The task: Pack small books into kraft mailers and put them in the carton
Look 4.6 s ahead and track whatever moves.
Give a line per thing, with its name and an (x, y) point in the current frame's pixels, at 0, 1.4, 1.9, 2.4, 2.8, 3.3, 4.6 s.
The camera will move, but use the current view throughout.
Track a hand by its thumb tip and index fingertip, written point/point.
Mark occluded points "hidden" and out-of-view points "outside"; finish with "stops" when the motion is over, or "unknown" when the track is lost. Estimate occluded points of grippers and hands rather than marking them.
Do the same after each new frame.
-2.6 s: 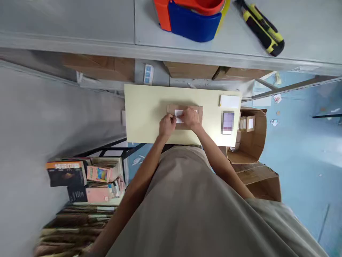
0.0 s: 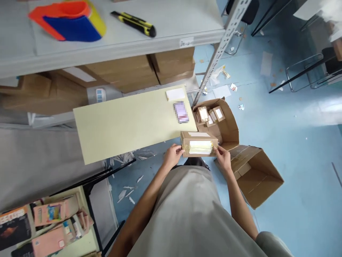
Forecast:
kraft mailer box with white labels: (199, 144) (214, 130) (221, 124) stops
left hand: (183, 150)/(185, 150) (225, 115)/(225, 111) (221, 115)/(221, 115) (201, 121)/(199, 122) (138, 156)/(145, 150) (50, 247)/(70, 222) (59, 251)/(61, 249)

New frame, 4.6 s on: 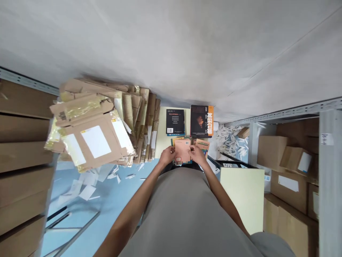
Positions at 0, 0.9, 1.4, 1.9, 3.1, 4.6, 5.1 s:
small pink book: (183, 151) (194, 168) (249, 215) (273, 247) (261, 241) (268, 238) (265, 224)
left hand: (176, 152)/(176, 150) (194, 172)/(192, 167) (254, 221)/(246, 209) (282, 254)/(272, 242) (262, 250)/(258, 240) (274, 245)/(267, 235) (272, 229)/(264, 221)
right hand: (186, 150)/(187, 147) (198, 173)/(200, 166) (256, 227)/(253, 217) outside/(272, 249) (267, 249)/(262, 240) (273, 248)/(268, 237) (268, 233)/(263, 224)

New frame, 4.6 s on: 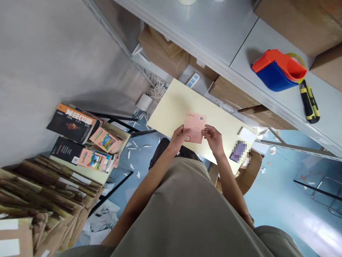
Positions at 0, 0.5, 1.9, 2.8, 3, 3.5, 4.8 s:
small pink book: (194, 128) (181, 123) (207, 116) (217, 124) (214, 124) (225, 133) (176, 104)
left hand: (192, 130)/(192, 128) (178, 123)/(179, 124) (205, 126)/(201, 122) (210, 126)/(207, 122) (209, 129)/(207, 115) (217, 143)/(220, 140) (170, 105)/(173, 103)
right hand: (202, 130)/(202, 126) (189, 126)/(190, 123) (207, 123)/(205, 119) (228, 134)/(219, 128) (223, 132)/(219, 126) (224, 133)/(216, 121) (181, 109)/(181, 107)

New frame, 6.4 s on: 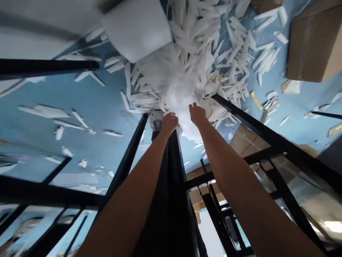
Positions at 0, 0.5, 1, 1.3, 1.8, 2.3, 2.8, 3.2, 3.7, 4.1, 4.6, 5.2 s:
translucent white wrapping sheet: (182, 104) (182, 105) (190, 112) hidden hidden hidden hidden outside outside outside outside outside
right hand: (192, 113)/(190, 108) (193, 117)/(191, 117) (202, 144)/(195, 139) (268, 254)/(238, 221) unknown

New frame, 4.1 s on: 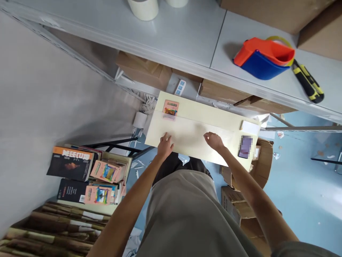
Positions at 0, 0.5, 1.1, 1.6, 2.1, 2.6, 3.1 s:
small pink book: (170, 110) (170, 110) (169, 109) (175, 99) (217, 146) (215, 139) (214, 138)
translucent white wrapping sheet: (190, 136) (189, 135) (190, 134) (197, 136) stops
left hand: (172, 143)/(172, 136) (165, 135)/(168, 131) (167, 112)/(163, 108) (171, 104)/(170, 105) (212, 143)/(208, 145) (207, 138)/(206, 138) (206, 136)/(205, 136)
right hand: (206, 137)/(203, 137) (172, 121)/(172, 127) (173, 121)/(172, 128) (175, 122)/(172, 127) (222, 148)/(217, 151) (228, 147)/(226, 147) (225, 150)/(223, 151)

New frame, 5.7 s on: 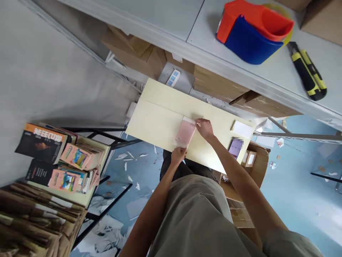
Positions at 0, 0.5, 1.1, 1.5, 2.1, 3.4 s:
translucent white wrapping sheet: (163, 127) (172, 130) (172, 130) (159, 124) (157, 124) (151, 119)
yellow and black utility knife: (308, 71) (308, 71) (295, 69) (226, 127) (187, 128) (181, 124)
left hand: (186, 148)/(186, 155) (236, 123)/(234, 124) (263, 94)/(260, 96) (175, 130)/(179, 123) (176, 133)/(181, 122) (171, 129)/(182, 120)
right hand: (197, 124)/(194, 122) (257, 111)/(252, 110) (298, 73)/(299, 65) (226, 130)/(229, 125) (185, 131)/(189, 123) (178, 127)/(183, 119)

